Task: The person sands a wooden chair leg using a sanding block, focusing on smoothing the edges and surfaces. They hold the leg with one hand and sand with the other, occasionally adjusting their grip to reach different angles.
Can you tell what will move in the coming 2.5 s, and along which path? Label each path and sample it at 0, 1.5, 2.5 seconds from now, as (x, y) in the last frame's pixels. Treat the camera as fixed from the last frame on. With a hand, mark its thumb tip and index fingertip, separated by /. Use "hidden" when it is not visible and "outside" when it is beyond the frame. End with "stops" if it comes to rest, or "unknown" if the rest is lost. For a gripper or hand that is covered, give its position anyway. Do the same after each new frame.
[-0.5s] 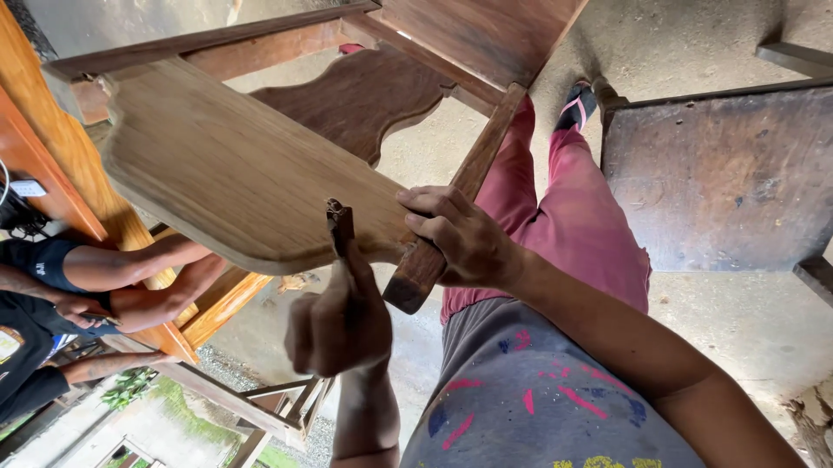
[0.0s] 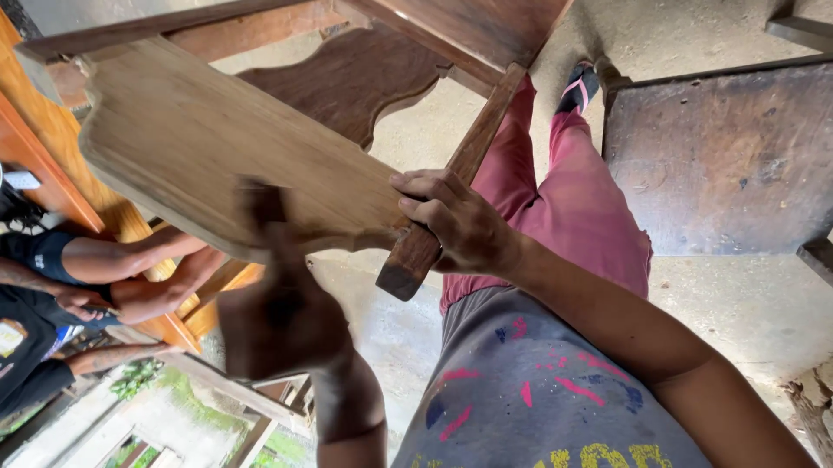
dark folded sanding piece: (265, 211) (294, 199) (311, 209)
left hand: (264, 226)/(282, 268) (305, 212)/(308, 260) (315, 213)/(303, 223)

